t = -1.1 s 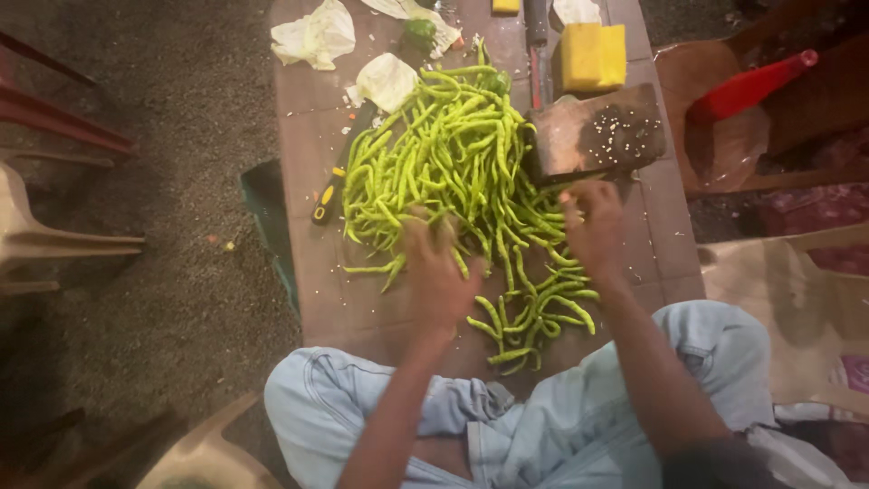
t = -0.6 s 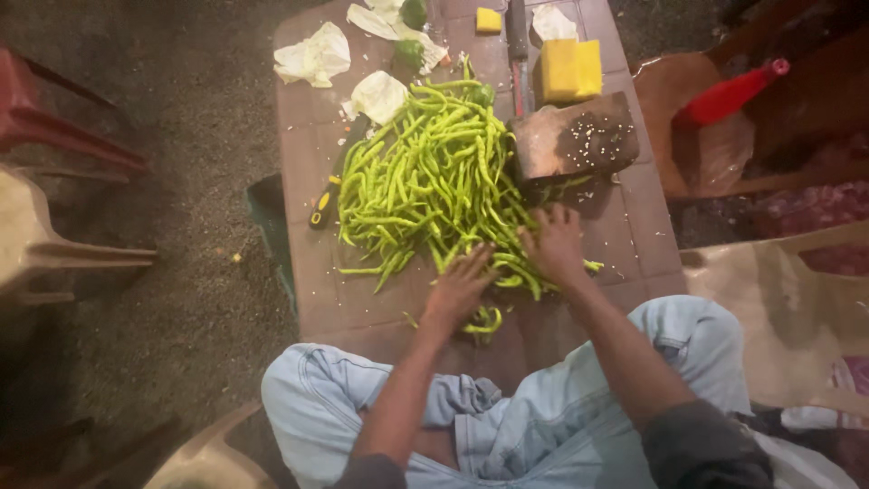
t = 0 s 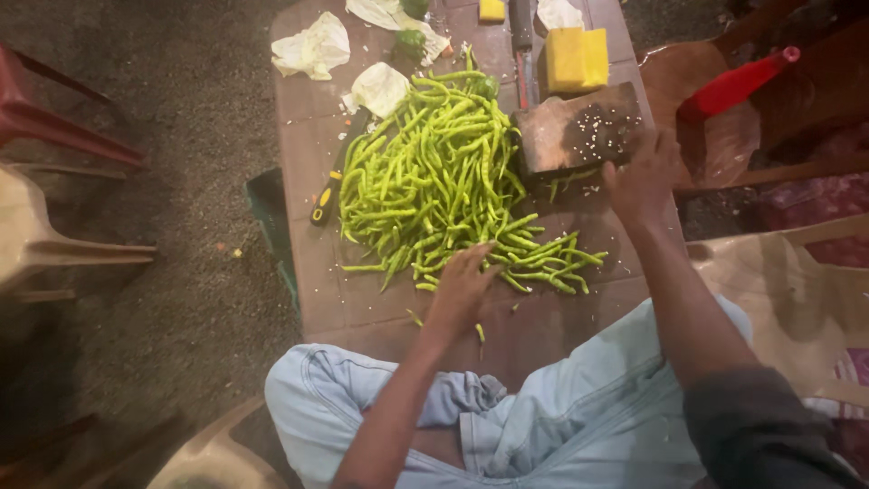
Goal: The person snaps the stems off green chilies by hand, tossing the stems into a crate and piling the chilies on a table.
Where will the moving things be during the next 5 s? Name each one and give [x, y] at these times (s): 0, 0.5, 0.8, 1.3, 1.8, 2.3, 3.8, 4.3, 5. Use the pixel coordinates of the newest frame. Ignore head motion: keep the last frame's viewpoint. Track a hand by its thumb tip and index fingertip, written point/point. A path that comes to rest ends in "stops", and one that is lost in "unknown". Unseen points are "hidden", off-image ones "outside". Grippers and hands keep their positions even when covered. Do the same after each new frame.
left hand: [491, 302]/[500, 269] [553, 218]/[546, 192] [527, 221]/[538, 190] [467, 239]/[468, 225] [461, 264]/[461, 246] [461, 276]/[461, 261] [327, 273]/[308, 246] [458, 277]/[450, 244] [445, 198]/[434, 179]
right hand: [607, 166]/[628, 136] [570, 211]/[577, 176] [569, 203]/[569, 186] [549, 200]/[554, 183] [558, 206]/[563, 205] [562, 199]/[572, 205] [546, 271]/[566, 214] [494, 262]/[508, 230] [446, 225]/[457, 192]

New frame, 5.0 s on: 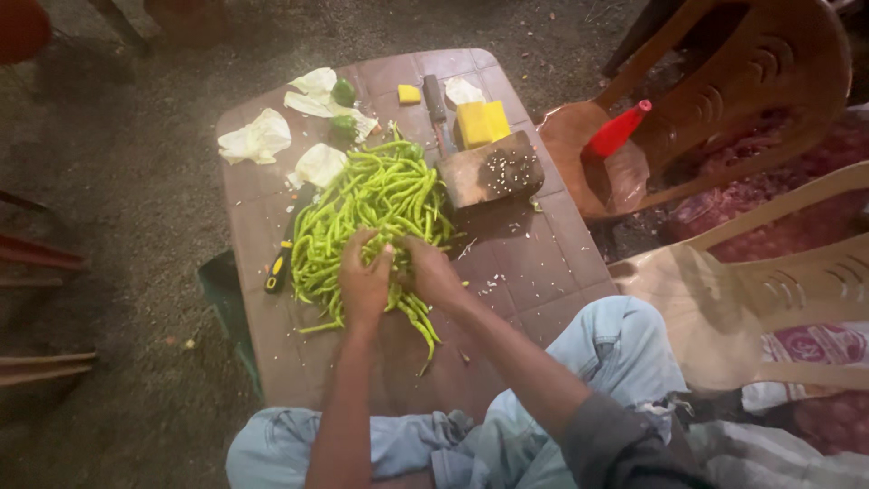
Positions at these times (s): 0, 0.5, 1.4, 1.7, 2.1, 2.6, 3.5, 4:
wooden chopping block: [490, 173] [490, 173] [490, 173] [490, 173] [490, 173] [490, 173] [495, 170] [521, 298]
left hand: [387, 247]/[376, 231] [398, 252]/[388, 235] [381, 272]/[385, 256] [380, 291]/[380, 272] [374, 288]/[370, 272] [397, 314]/[377, 285] [413, 316]/[392, 282] [416, 312]/[395, 287]
right hand: [394, 272]/[400, 240] [519, 236]/[525, 211] [415, 276]/[412, 264] [340, 293]/[327, 261] [433, 339]/[445, 291] [392, 281]/[398, 258] [495, 202]/[481, 138] [530, 320]/[503, 270]

